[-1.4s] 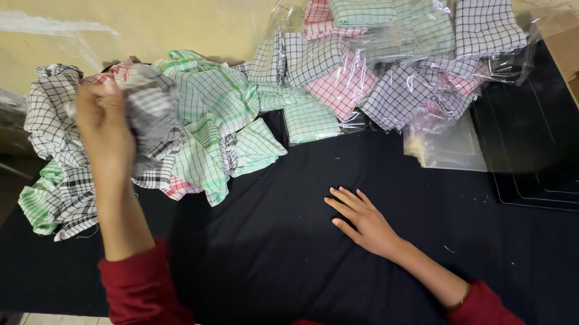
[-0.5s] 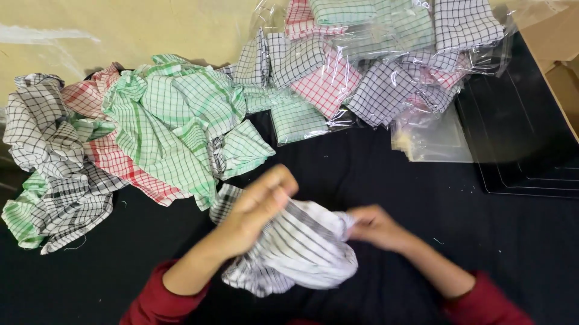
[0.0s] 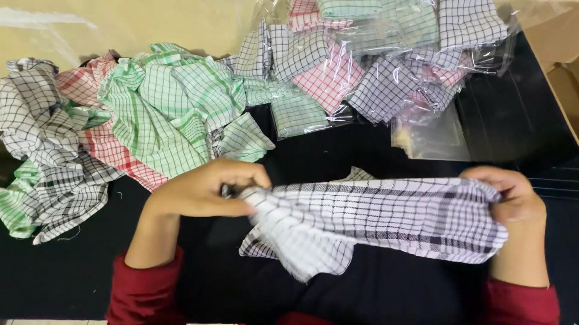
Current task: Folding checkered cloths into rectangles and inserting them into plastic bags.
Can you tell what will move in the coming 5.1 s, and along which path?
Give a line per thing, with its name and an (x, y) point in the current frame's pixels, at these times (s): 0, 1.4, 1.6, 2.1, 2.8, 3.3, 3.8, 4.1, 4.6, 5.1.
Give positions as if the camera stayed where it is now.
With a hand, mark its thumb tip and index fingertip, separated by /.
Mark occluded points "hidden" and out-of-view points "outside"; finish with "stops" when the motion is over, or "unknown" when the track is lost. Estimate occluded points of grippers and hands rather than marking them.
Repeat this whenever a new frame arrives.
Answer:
black-and-white checkered cloth: (362, 221) (319, 177) (321, 177) (332, 236) (327, 239) (327, 230) (350, 160) (350, 191) (350, 205) (349, 206)
left hand: (257, 205)/(267, 198) (229, 182)/(226, 178) (215, 174)/(210, 153) (224, 218)/(234, 223) (267, 148)/(268, 145) (276, 133)/(280, 128) (254, 92)/(254, 88) (252, 163)/(255, 156) (264, 247)/(262, 236) (270, 249)/(258, 246)
right hand: (485, 213)/(462, 178) (417, 217)/(414, 201) (464, 219)/(456, 213) (472, 237)/(457, 231) (401, 230)/(395, 221) (421, 205)/(415, 192) (481, 96)/(487, 92) (483, 194)/(482, 192) (461, 266)/(465, 238) (442, 272)/(433, 252)

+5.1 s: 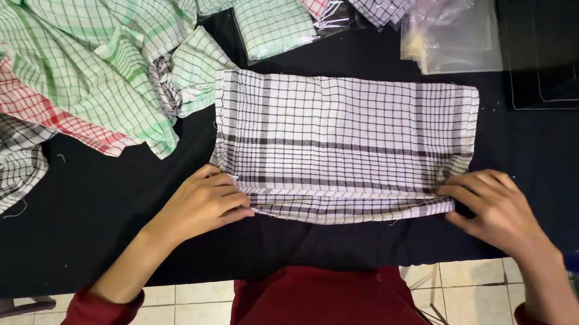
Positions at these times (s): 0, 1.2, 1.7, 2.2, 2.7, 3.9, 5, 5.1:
black-and-white checkered cloth: (346, 149) (344, 159) (342, 161) (338, 149) (341, 143) (349, 142) (338, 144) (336, 146)
left hand: (255, 209)/(240, 207) (224, 207)/(220, 198) (209, 105)/(231, 75) (203, 89)/(206, 82) (197, 86)/(205, 64) (235, 151)/(226, 127) (218, 229)/(215, 229) (224, 220)/(208, 220)
right hand: (449, 211)/(442, 191) (478, 213)/(462, 197) (465, 100)/(467, 99) (460, 86)/(465, 86) (456, 82)/(466, 71) (439, 116)/(441, 101) (450, 209)/(440, 195) (453, 208)/(443, 194)

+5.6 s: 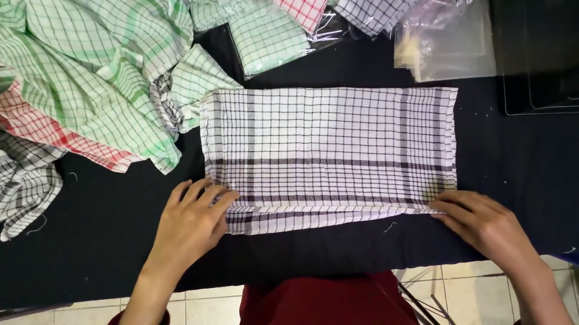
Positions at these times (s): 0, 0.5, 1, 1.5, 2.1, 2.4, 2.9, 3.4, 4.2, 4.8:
black-and-white checkered cloth: (329, 157) (329, 158) (333, 163) (337, 155) (343, 182) (343, 188) (342, 191) (344, 189) (340, 175) (341, 183)
left hand: (218, 212)/(234, 199) (217, 230)/(217, 223) (311, 170)/(312, 127) (241, 114)/(249, 91) (223, 197)/(239, 189) (219, 214)/(235, 208) (307, 206)/(313, 177) (239, 179)/(238, 162) (208, 212)/(216, 212) (253, 181)/(243, 176)
right hand: (441, 219)/(432, 205) (458, 217)/(446, 198) (348, 166)/(343, 129) (411, 104)/(406, 82) (462, 197)/(460, 187) (463, 214)/(455, 206) (384, 198)/(379, 163) (447, 171)/(444, 149) (467, 194)/(459, 192) (422, 163)/(417, 143)

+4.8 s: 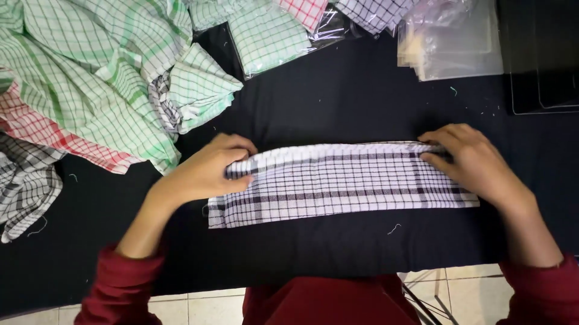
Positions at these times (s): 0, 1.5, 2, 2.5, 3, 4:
black-and-white checkered cloth: (342, 181) (338, 175) (343, 175) (338, 174) (338, 173) (300, 172)
left hand: (253, 180)/(243, 175) (236, 205)/(244, 199) (232, 166)/(224, 148) (267, 177)/(260, 151) (287, 175)/(294, 144) (181, 162)/(179, 160)
right hand: (425, 160)/(420, 140) (431, 177)/(421, 159) (462, 157)/(465, 150) (420, 165)/(419, 143) (379, 181)/(382, 142) (419, 163)/(419, 134)

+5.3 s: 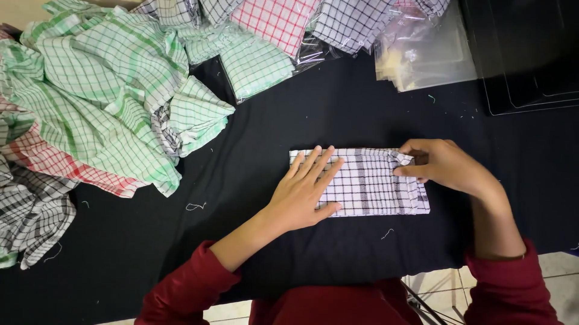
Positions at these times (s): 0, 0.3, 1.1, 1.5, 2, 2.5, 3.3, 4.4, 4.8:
black-and-white checkered cloth: (359, 181) (358, 182) (355, 180) (358, 180) (278, 182) (303, 180) stops
left hand: (341, 204)/(342, 159) (342, 205)/(341, 160) (314, 194)/(287, 153) (306, 168)/(294, 164) (236, 163)/(224, 160) (332, 162)/(319, 164) (338, 203)/(339, 161) stops
right hand: (397, 173)/(395, 165) (414, 141)/(412, 133) (372, 177)/(392, 142) (378, 177)/(392, 141) (365, 157)/(353, 148) (368, 143)/(357, 138) (395, 104)/(410, 80) (412, 73)/(415, 71) (415, 76)/(419, 76)

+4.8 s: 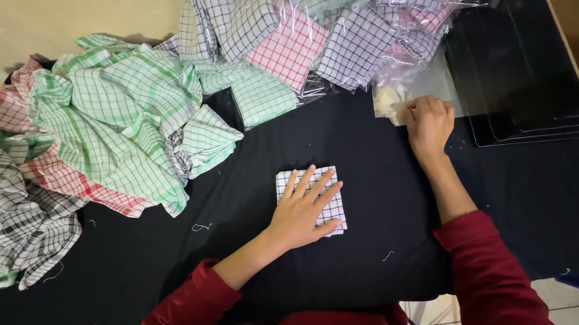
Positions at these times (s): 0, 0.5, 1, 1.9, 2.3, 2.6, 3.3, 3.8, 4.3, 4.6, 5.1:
black-and-white checkered cloth: (310, 202) (312, 203) (311, 204) (308, 201) (308, 201) (308, 201) (335, 159) (386, 122) (345, 148) (342, 156) (326, 156)
clear plastic bag: (423, 90) (422, 91) (423, 92) (311, 192) (297, 209) (298, 209) (290, 211) (293, 215) (292, 219) stops
left hand: (339, 222)/(340, 185) (340, 222)/(340, 185) (340, 223)/(341, 186) (283, 153)/(292, 149) (297, 173)/(295, 150) (298, 172)/(296, 151) (286, 160)/(302, 152) (300, 188)/(311, 166) (297, 189)/(311, 164) (299, 191)/(311, 163) (301, 182)/(309, 168)
right hand: (409, 109)/(412, 110) (389, 120)/(397, 106) (407, 112)/(405, 109) (298, 245)/(307, 246) (333, 196)/(329, 182) (330, 165)/(334, 160) (346, 155)/(347, 143) (403, 127)/(413, 107) (362, 151)/(365, 133) (360, 155)/(362, 139) (341, 157)/(343, 140)

